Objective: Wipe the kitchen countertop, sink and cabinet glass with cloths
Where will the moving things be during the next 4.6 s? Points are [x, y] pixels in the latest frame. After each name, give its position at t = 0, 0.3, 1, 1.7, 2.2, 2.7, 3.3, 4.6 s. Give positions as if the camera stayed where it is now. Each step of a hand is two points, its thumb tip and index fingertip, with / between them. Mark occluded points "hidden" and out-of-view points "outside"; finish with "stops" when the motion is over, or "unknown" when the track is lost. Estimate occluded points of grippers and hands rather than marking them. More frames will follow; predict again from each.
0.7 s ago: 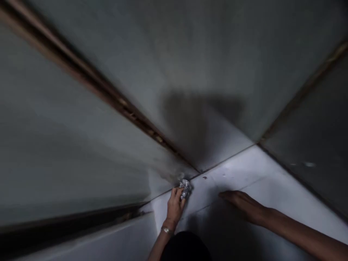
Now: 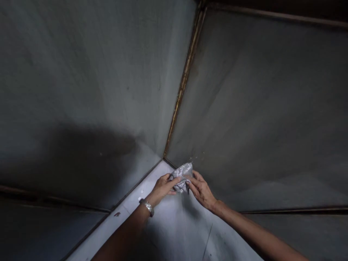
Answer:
silver mesh scouring cloth: [182, 178] [190, 163] [315, 105] [184, 157] [186, 149] [183, 129] [195, 187] [174, 161]
left hand: [182, 176]/[179, 178] [188, 158]/[186, 158] [172, 134]/[174, 135] [164, 133]/[166, 133] [163, 130]/[168, 132] [164, 132]/[169, 133] [163, 135]/[169, 137] [164, 141]/[171, 139]
right hand: [188, 183]/[184, 183] [202, 160]/[196, 161] [274, 122]/[286, 122] [190, 171]/[181, 159] [195, 161]/[183, 151] [179, 147]/[173, 135] [209, 195]/[197, 188] [182, 169]/[175, 161]

